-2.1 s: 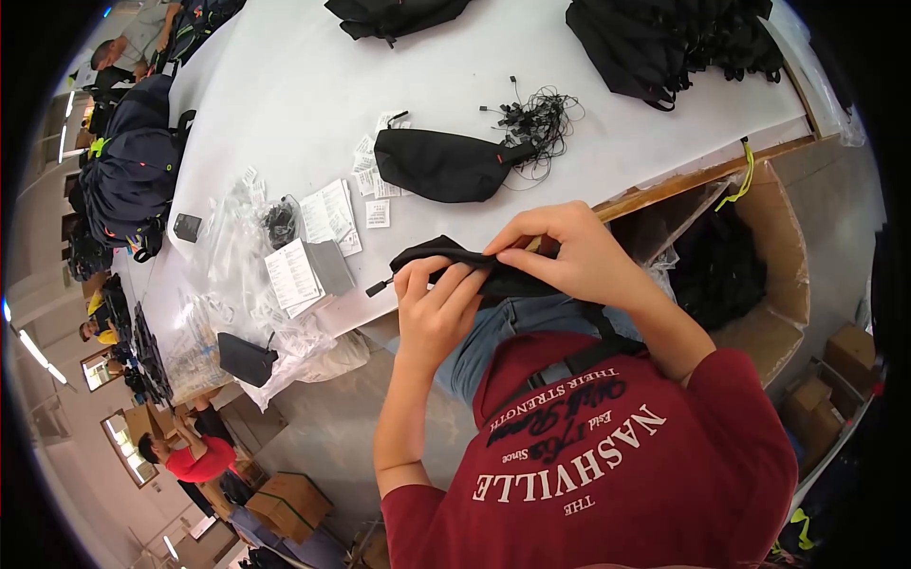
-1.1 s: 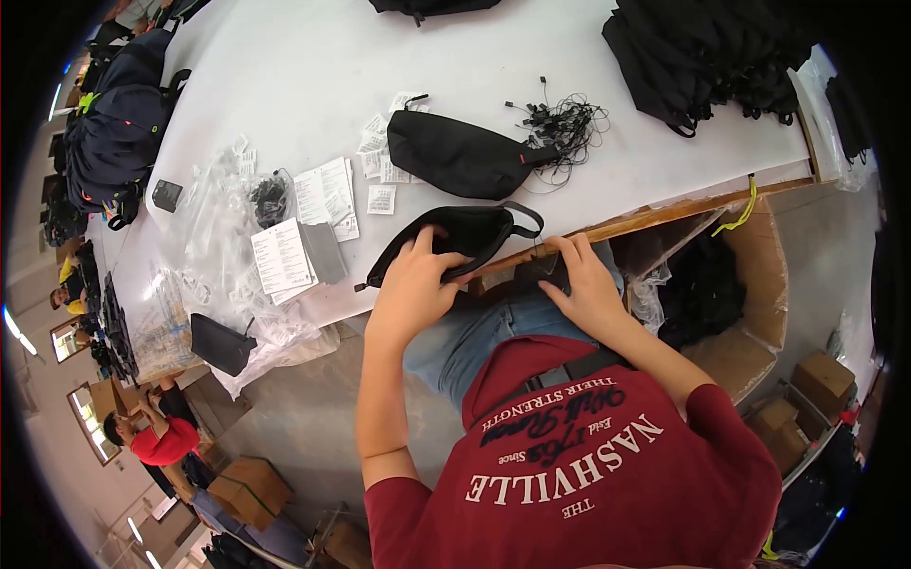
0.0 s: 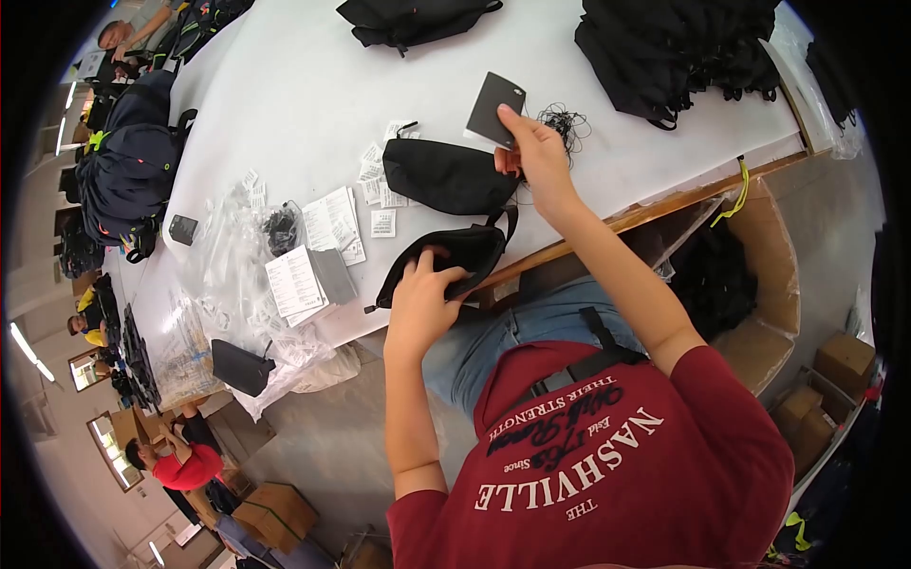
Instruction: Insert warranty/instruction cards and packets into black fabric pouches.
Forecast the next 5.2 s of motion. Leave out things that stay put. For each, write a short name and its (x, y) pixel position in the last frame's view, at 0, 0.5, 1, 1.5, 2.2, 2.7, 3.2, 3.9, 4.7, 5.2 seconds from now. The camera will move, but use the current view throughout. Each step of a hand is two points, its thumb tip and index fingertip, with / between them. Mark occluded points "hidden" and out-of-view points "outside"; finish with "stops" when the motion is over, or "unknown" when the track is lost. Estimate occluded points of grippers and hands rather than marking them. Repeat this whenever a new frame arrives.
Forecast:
black zippered fabric pouch: (448, 259) (432, 257) (422, 263) (422, 263) (420, 263) (422, 264) (423, 263) (422, 262) (419, 264) (426, 254)
black and white hang tag cards: (495, 110) (453, 182) (416, 252) (420, 249) (418, 250) (419, 250) (422, 248) (422, 248) (419, 250) (440, 254)
left hand: (462, 292)/(466, 277) (450, 316)/(443, 306) outside outside outside outside outside outside outside (446, 288)/(425, 268)
right hand: (497, 110)/(497, 142) (456, 232)/(475, 219) (443, 259)/(476, 246) (442, 259)/(479, 246) (441, 260)/(475, 248) (441, 258)/(475, 247) (444, 258)/(477, 247) (443, 258)/(476, 245) (443, 261)/(477, 248) (460, 266)/(489, 248)

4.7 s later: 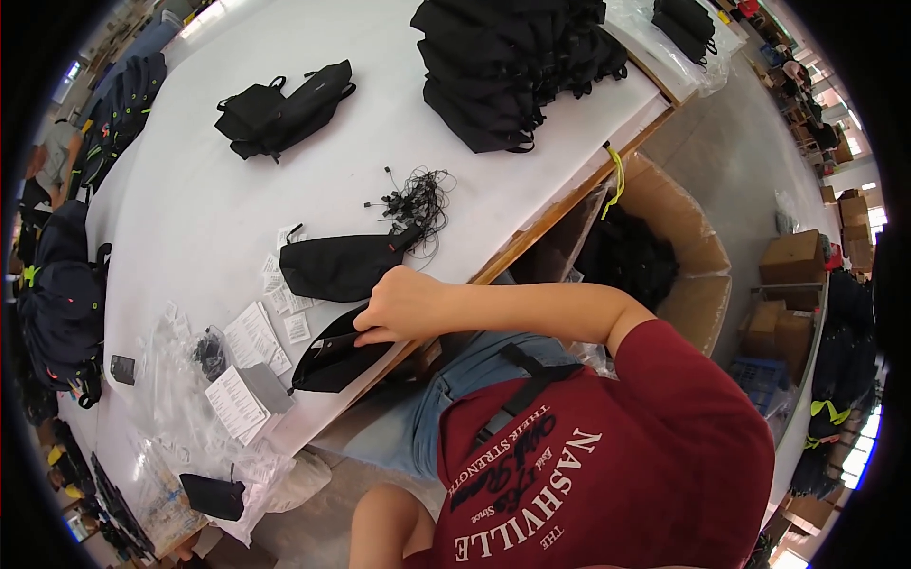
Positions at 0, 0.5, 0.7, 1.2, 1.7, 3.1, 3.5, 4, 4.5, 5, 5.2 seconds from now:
black zippered fabric pouch: (339, 356) (342, 345) (339, 343) (351, 353) (362, 337) (360, 324) (348, 328) (322, 365) (329, 365) (371, 360) (371, 355)
black and white hang tag cards: (335, 343) (355, 341) (351, 344) (368, 351) (371, 341) hidden hidden hidden hidden hidden hidden
small white desiccant packet: (296, 327) (296, 327) (296, 327) (300, 321) (336, 345) hidden hidden hidden hidden hidden hidden
right hand: (358, 346)/(386, 324) (377, 346)/(397, 321) (383, 351)/(392, 321) (403, 351)/(403, 328) (397, 339)/(403, 322) (406, 312)/(402, 300) (396, 311)/(392, 299) (386, 375)/(384, 357) (399, 322)/(400, 319) (335, 298)/(314, 281) (347, 280)/(345, 270)

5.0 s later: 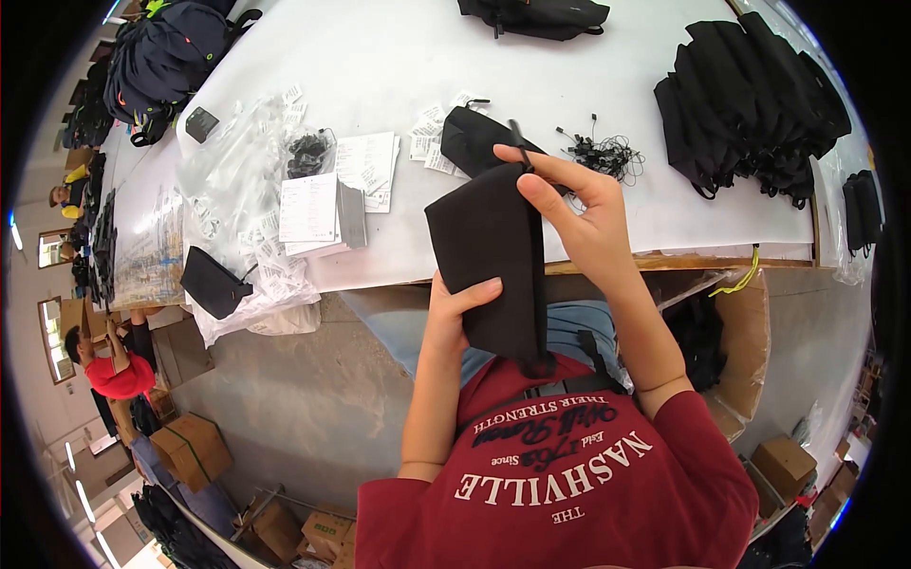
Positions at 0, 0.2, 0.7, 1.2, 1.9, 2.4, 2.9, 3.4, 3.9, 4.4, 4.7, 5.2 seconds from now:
black zippered fabric pouch: (492, 259) (494, 255) (440, 224) (432, 223) (492, 240) (474, 234) (448, 218) (430, 225) (421, 222) (505, 230) (502, 257) (509, 279)
left hand: (492, 283)/(485, 242) (497, 278)/(489, 240) (423, 222)/(443, 209) (420, 229)/(435, 210) (482, 235)/(486, 224) (455, 222)/(464, 216) (423, 223)/(433, 210) (388, 227)/(411, 205) (380, 237)/(403, 213) (419, 264)/(391, 236) (446, 271)/(429, 236) (444, 292)/(440, 267)
right hand: (519, 183)/(504, 154) (534, 176)/(537, 167) (517, 296)/(521, 290) (502, 293)/(510, 288) (563, 230)/(545, 183) (531, 421)/(491, 388) (492, 323)/(476, 260) (557, 286)/(556, 263) (544, 293)/(539, 267) (567, 253)/(558, 189) (560, 249)/(550, 198) (582, 276)/(566, 245)

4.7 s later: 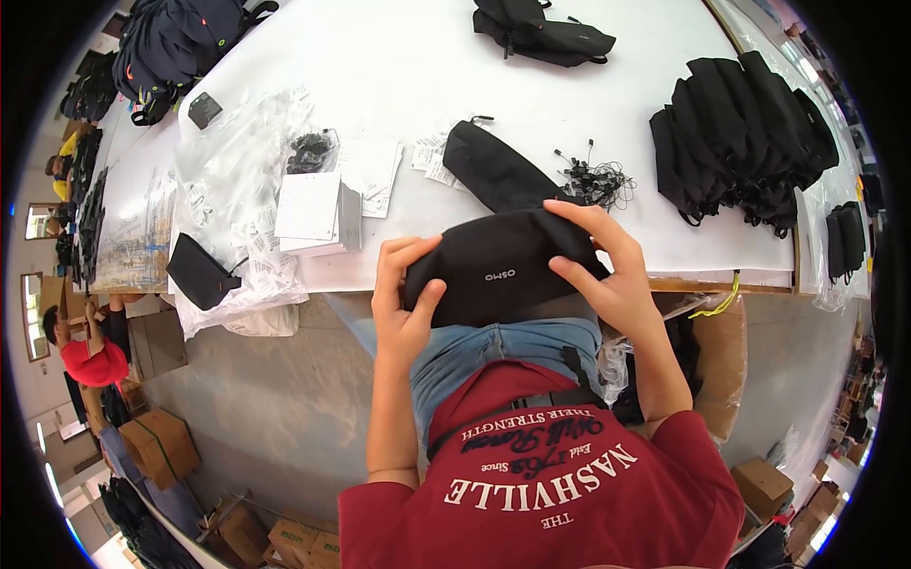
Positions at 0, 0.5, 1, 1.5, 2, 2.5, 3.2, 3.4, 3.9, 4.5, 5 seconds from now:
black zippered fabric pouch: (501, 266) (506, 287) (803, 71) (804, 102) (817, 110) (817, 110) hidden hidden hidden hidden hidden
black and white hang tag cards: (309, 206) (309, 206) (309, 206) (309, 206) (309, 206) (309, 206) (309, 206) (309, 206) (309, 206) (314, 189) (489, 276)
black tag string fastener: hidden hidden hidden hidden hidden (642, 200) (654, 209) (654, 204) (682, 236) (617, 239) (523, 247)
left hand: (446, 276)/(432, 240) (443, 296)/(438, 272) (428, 301)/(441, 305) (441, 312)/(450, 326) (447, 311)/(452, 328) (445, 313)/(451, 329) (448, 313)/(452, 328) (401, 304)/(404, 305) (334, 212)/(269, 186) (346, 209)/(280, 173) (499, 275)/(488, 258)
right hand: (557, 261)/(552, 212) (576, 289)/(563, 259) (824, 127)/(835, 119) (806, 128)/(815, 124) (663, 206)/(661, 197) (663, 212)/(664, 207) (663, 226)/(664, 224) (664, 218)/(668, 217) (716, 224)/(713, 225) (624, 234)/(621, 231) (527, 256)/(535, 246)

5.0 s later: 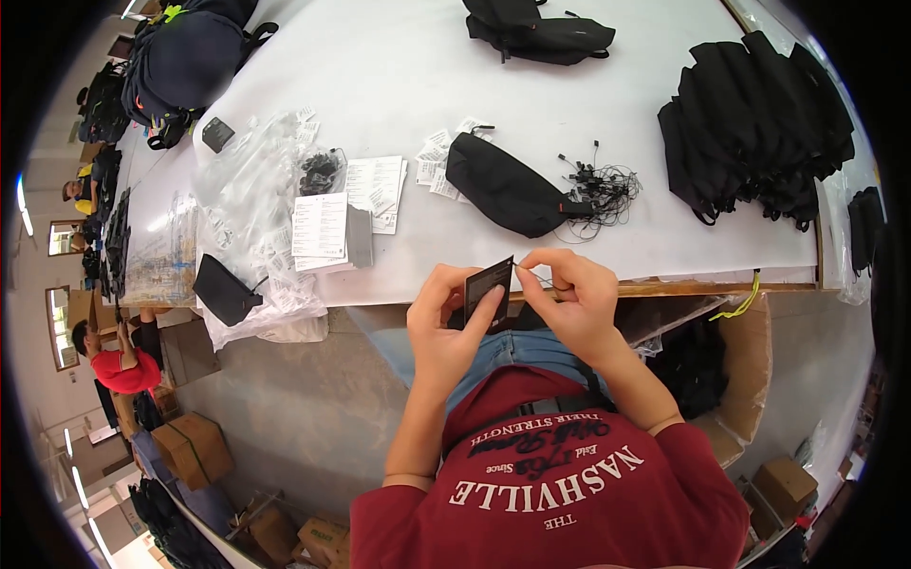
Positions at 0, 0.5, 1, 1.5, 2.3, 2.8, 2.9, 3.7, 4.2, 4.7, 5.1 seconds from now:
black zippered fabric pouch: (504, 185) (504, 185) (504, 185) (504, 185) (473, 233) (471, 240) (471, 240) (471, 240) (471, 240) (494, 259) (502, 285)
black and white hang tag cards: (488, 293) (487, 299) (500, 342) (551, 294) (523, 307) (503, 316) (498, 321) (520, 279) (529, 284) hidden hidden
black tag string fastener: (518, 265) (522, 278) (522, 309) (566, 262) (493, 294) (505, 301) (491, 301) (505, 302) (511, 321) hidden hidden
left hand: (497, 292)/(485, 277) (492, 305)/(496, 282) (498, 309)/(507, 302) (560, 238)/(561, 232) (492, 306)/(479, 305) (454, 299)/(454, 299) (450, 304)/(454, 303) (502, 313)/(499, 306) (515, 336)/(502, 321) (572, 396)/(570, 384) (488, 300)/(496, 284)
right hand: (523, 273)/(530, 263) (524, 283)/(529, 273) (527, 318)/(532, 308) (568, 283)/(570, 287) (505, 303)/(504, 293) (524, 295)/(525, 285) (529, 294)/(532, 285) (515, 295)/(516, 299) (516, 320)/(516, 322) (524, 264)/(513, 271) (539, 299)/(552, 290)

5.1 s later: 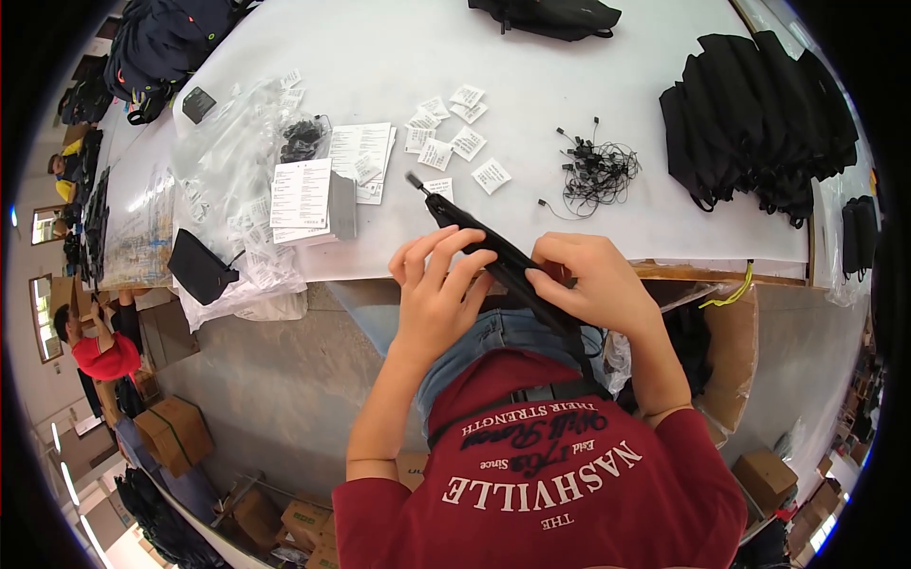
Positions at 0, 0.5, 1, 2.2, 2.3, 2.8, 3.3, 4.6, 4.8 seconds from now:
black zippered fabric pouch: (498, 259) (497, 281) (484, 294) (506, 328) (509, 331) (499, 311) (507, 303) (458, 229) (442, 221)
black and white hang tag cards: hidden hidden hidden (594, 182) (590, 190) (592, 189) hidden (473, 226) hidden
left hand: (481, 275)/(492, 258) (482, 297)/(499, 276) (481, 341)/(503, 318) (493, 358)/(486, 349) (498, 361)/(491, 354) (462, 339)/(454, 325) (493, 330)/(494, 318) (454, 253)/(425, 221) (453, 230)/(442, 207)
right hand: (537, 275)/(550, 266) (538, 292)/(553, 283) (513, 272)/(524, 263) (597, 169)/(580, 186) (598, 175)/(582, 197) (596, 170)/(591, 189) (515, 311)/(527, 306) (511, 280)/(528, 269) (512, 254)/(509, 261)

